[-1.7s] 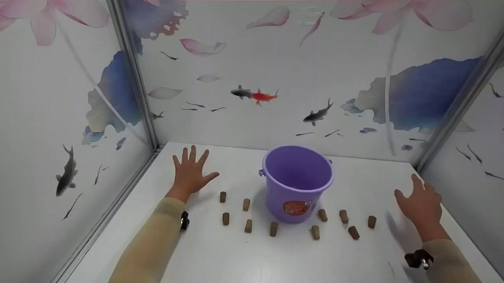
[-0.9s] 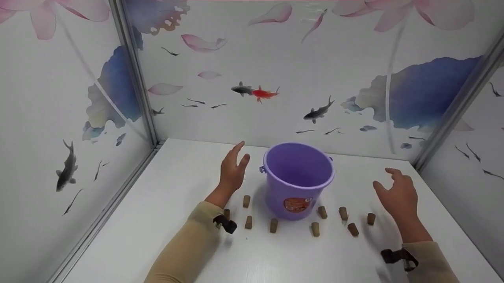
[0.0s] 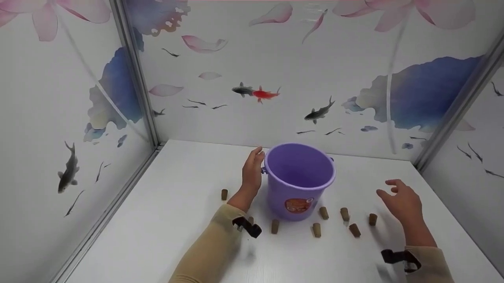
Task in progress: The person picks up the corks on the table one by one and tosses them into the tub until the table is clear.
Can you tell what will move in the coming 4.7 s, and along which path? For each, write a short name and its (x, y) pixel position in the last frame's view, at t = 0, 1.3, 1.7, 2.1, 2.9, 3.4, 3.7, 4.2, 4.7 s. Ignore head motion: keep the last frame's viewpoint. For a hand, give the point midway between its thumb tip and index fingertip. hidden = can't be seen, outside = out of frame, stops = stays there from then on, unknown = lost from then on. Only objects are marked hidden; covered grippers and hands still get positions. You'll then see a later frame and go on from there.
right hand: (384, 187) (377, 199) (373, 205) (372, 208) (371, 215) (370, 216) (371, 216) (371, 216) (370, 211)

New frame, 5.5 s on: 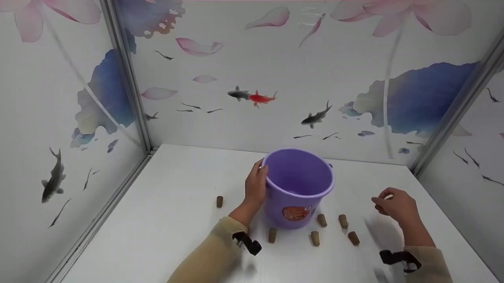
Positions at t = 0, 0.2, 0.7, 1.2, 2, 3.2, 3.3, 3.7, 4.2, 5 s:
small brown cork: (379, 208) (377, 199) (379, 185) (369, 173) (354, 160) hidden hidden hidden hidden hidden
right hand: (377, 200) (375, 192) (376, 178) (366, 165) (351, 152) (321, 150) (318, 149) (312, 150) (310, 150) (309, 154)

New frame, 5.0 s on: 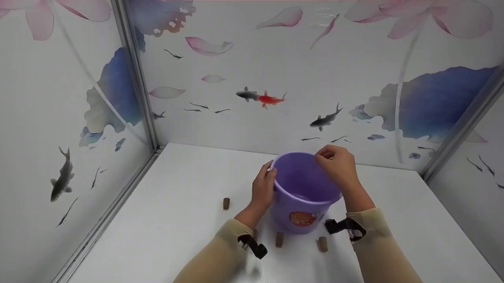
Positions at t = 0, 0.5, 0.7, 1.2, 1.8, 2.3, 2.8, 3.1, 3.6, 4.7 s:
right hand: (320, 158) (322, 158) (324, 159) (332, 164) (342, 167) (353, 173) (363, 177) (370, 182) (371, 189) (375, 206)

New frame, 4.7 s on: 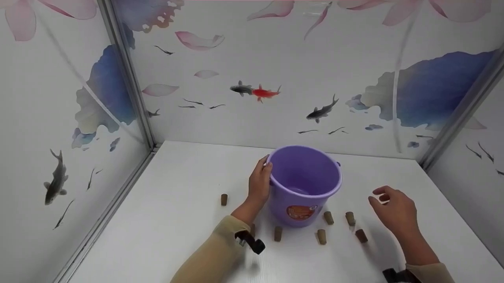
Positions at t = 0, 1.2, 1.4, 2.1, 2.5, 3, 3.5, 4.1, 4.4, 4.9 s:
right hand: (374, 197) (359, 214) (358, 216) (357, 220) (358, 224) (358, 227) (358, 231) stops

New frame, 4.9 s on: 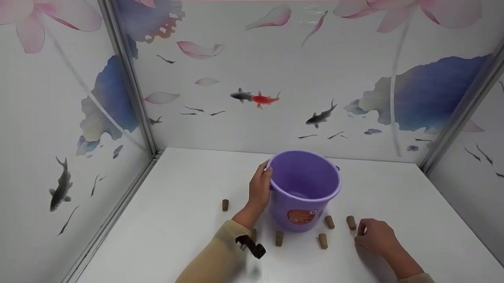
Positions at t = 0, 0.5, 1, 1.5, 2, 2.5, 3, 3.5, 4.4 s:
small brown cork: hidden hidden (359, 228) (356, 221) (357, 215) (357, 209) (357, 202) (355, 196) (357, 183)
right hand: (361, 237) (362, 236) (358, 234) (353, 225) (354, 219) (355, 214) (355, 205) (353, 199) (353, 186)

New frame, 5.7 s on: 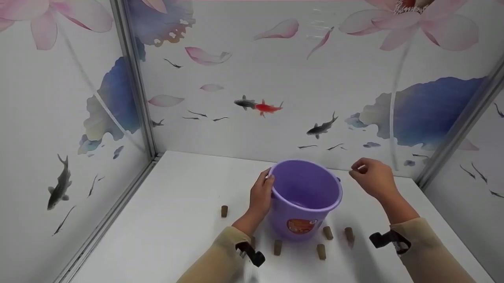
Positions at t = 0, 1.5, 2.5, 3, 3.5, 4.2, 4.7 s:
right hand: (353, 171) (325, 162) (312, 163) (311, 166) (311, 166) (321, 167) (328, 169)

